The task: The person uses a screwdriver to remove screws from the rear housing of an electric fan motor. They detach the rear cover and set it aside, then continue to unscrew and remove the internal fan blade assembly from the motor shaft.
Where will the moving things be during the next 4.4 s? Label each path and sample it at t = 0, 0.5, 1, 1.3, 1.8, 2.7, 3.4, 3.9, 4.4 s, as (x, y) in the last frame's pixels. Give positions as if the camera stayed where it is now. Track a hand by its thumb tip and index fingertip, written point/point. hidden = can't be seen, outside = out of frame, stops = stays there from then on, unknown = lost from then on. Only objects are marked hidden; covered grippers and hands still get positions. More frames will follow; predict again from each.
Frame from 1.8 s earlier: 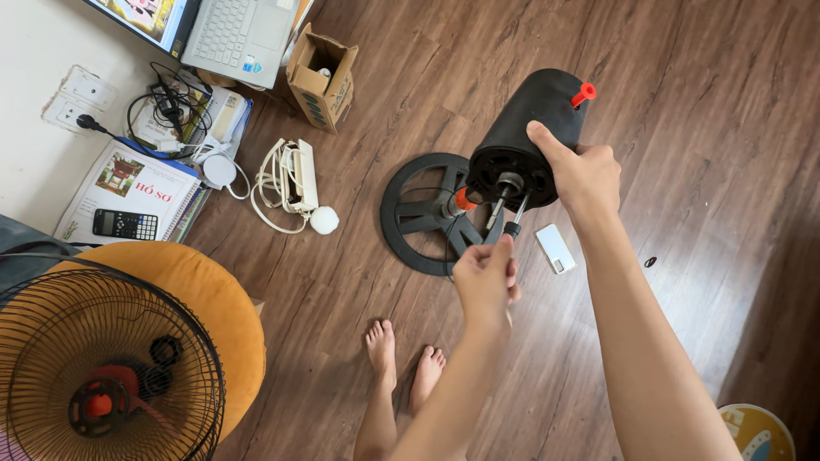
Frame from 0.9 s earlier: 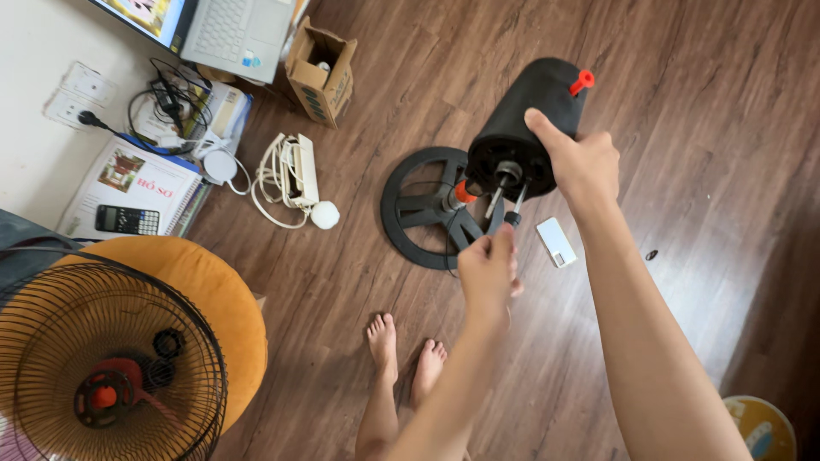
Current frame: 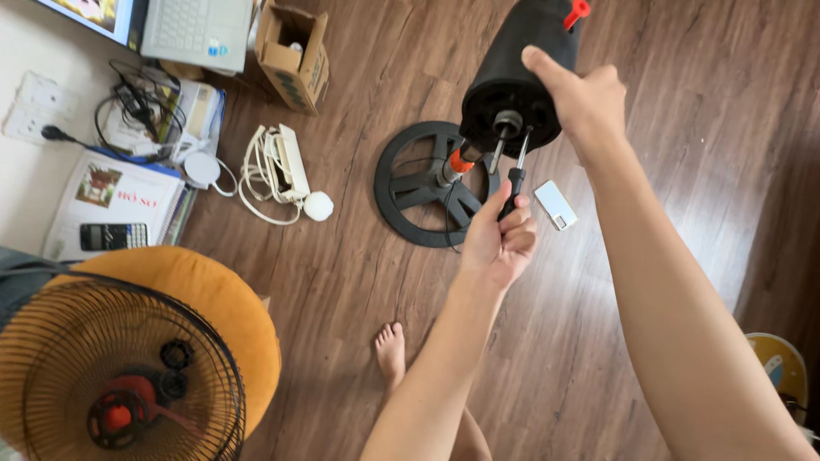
left hand: (503, 179)/(514, 202) (531, 184)/(514, 202) (513, 180)/(508, 200) (508, 179)/(507, 194) (512, 183)/(497, 190) (498, 186)/(517, 207) (503, 187)/(511, 204) (500, 189)/(507, 202) (497, 189)/(506, 204)
right hand: (531, 54)/(562, 99) (536, 61)/(563, 105) (523, 65)/(560, 107) (521, 70)/(557, 110) (521, 70)/(555, 109) (521, 70)/(553, 115) (529, 170)/(514, 177) (527, 160)/(499, 151) (526, 159)/(501, 150)

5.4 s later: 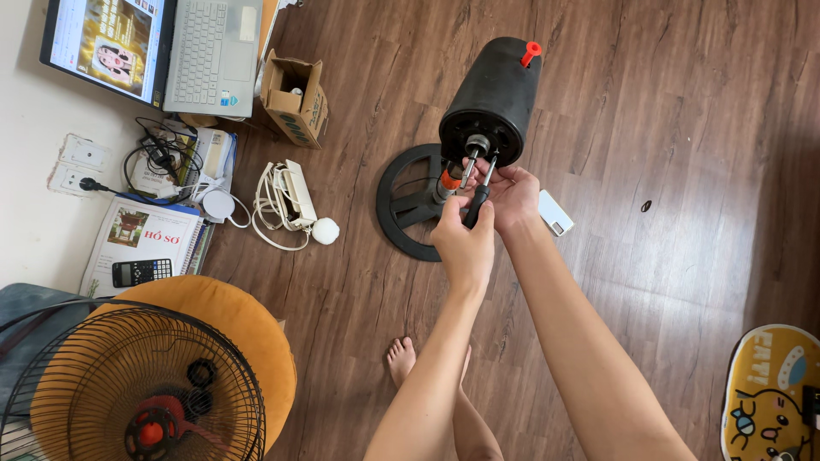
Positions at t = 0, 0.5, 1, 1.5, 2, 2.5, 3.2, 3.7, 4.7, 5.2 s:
right hand: (504, 168)/(478, 160) (503, 170)/(475, 161) (501, 169)/(475, 159) (506, 163)/(488, 163) (506, 156)/(491, 160) stops

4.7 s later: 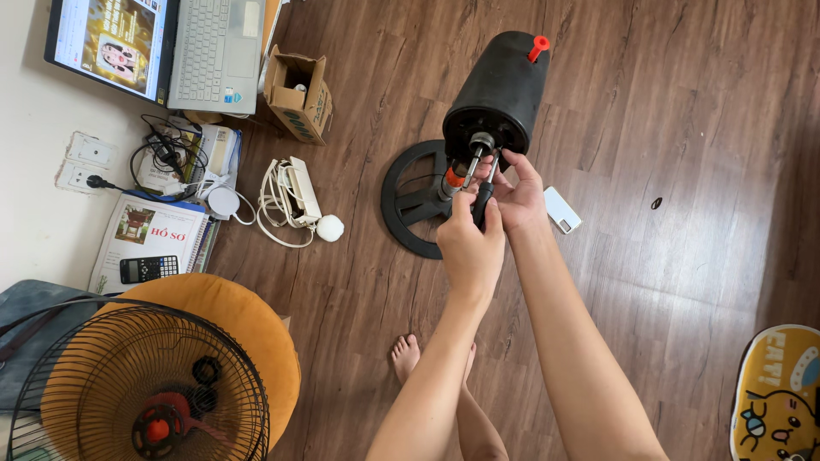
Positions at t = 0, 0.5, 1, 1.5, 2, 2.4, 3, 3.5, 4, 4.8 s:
left hand: (491, 200)/(479, 201) (492, 198)/(480, 196) (479, 193)/(493, 211) (473, 196)/(491, 216) (491, 193)/(486, 200) (494, 189)/(482, 182) (480, 184)/(493, 186) (482, 190)/(498, 194) (481, 187)/(494, 189) (480, 191)/(484, 213)

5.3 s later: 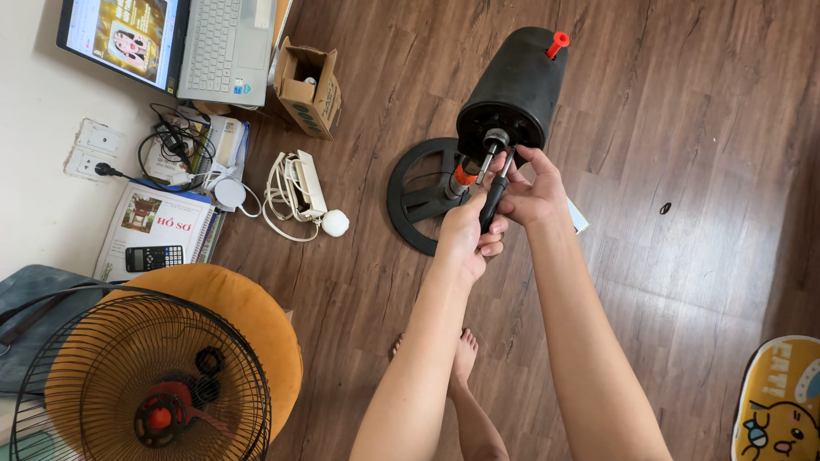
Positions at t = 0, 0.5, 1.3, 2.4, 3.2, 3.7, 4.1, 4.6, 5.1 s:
black-handled screwdriver: (498, 186) (500, 184) (498, 216) (427, 231) (374, 220) (175, 341) (151, 428) (152, 415) (152, 410)
small metal screw: hidden hidden (514, 182) hidden hidden (214, 346) (154, 381) (159, 343) (156, 355)
left hand: (486, 183)/(502, 207) (492, 185)/(496, 210) (493, 218)/(499, 245) (420, 236)/(434, 255) (367, 227)/(387, 238) (182, 348)/(196, 339) (158, 420)/(170, 416) (161, 407)/(170, 407) (162, 404)/(169, 404)
right hand: (522, 147)/(506, 154) (519, 146)/(503, 154) (525, 174)/(523, 173) (502, 173)/(489, 179) (427, 217)/(422, 226) (244, 297)/(232, 315) (198, 308)/(179, 334) (188, 283)/(186, 303) (172, 299)/(180, 308)

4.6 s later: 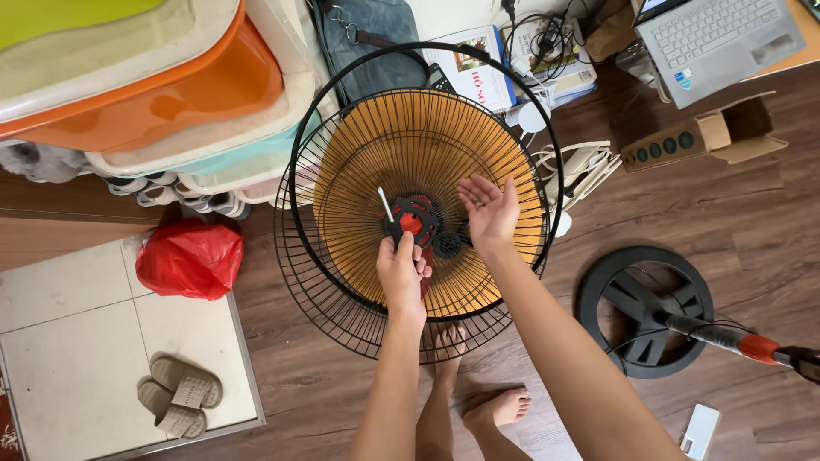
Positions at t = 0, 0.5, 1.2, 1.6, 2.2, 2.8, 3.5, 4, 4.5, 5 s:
black-handled screwdriver: (393, 227) (399, 224) (424, 226) (679, 339) outside outside outside outside outside outside
small metal screw: (479, 204) (471, 209) (459, 218) hidden hidden hidden hidden hidden hidden hidden
left hand: (407, 232)/(409, 240) (411, 232)/(412, 238) (449, 231)/(446, 242) (698, 345)/(671, 356) outside outside outside outside outside outside
right hand: (514, 179)/(475, 176) (501, 177)/(472, 176) (604, 222)/(558, 202) (696, 394)/(668, 370) outside outside outside outside outside outside

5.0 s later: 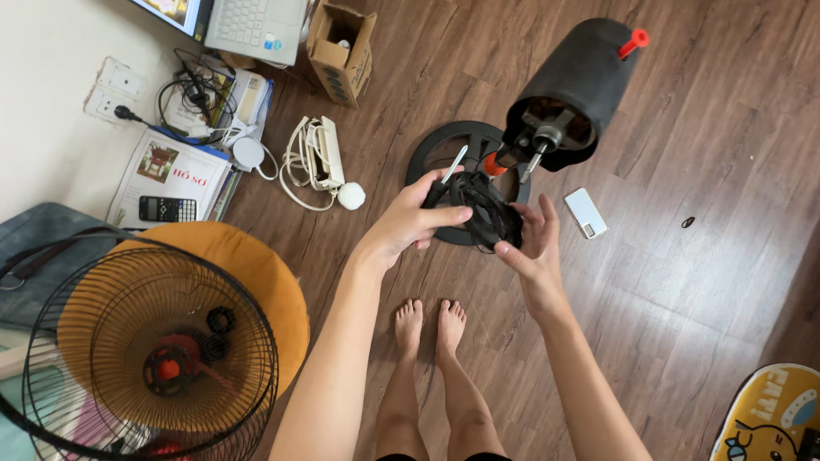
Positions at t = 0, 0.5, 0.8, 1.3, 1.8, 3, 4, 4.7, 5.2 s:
black-handled screwdriver: (439, 184) (367, 232) (293, 268) (202, 393) (221, 377) (483, 205) (489, 190) (508, 151) (508, 149)
round black motor cover: (479, 210) (412, 248) (334, 271) (211, 357) (221, 347) (201, 352) stops
left hand: (467, 216)/(463, 175) (385, 246)/(388, 209) (311, 277)/(305, 240) (216, 381)/(195, 375) (231, 367)/(214, 366) (489, 210)/(482, 199) (493, 191)/(491, 188) (516, 152)/(511, 154) (511, 148)/(509, 154)
right hand: (498, 248)/(542, 197) (416, 297)/(482, 208) (362, 313)/(386, 213) (236, 349)/(224, 311) (219, 360)/(215, 336) (591, 187)/(605, 173) (604, 155)/(608, 139) (617, 158)/(630, 134) (618, 160)/(636, 130)

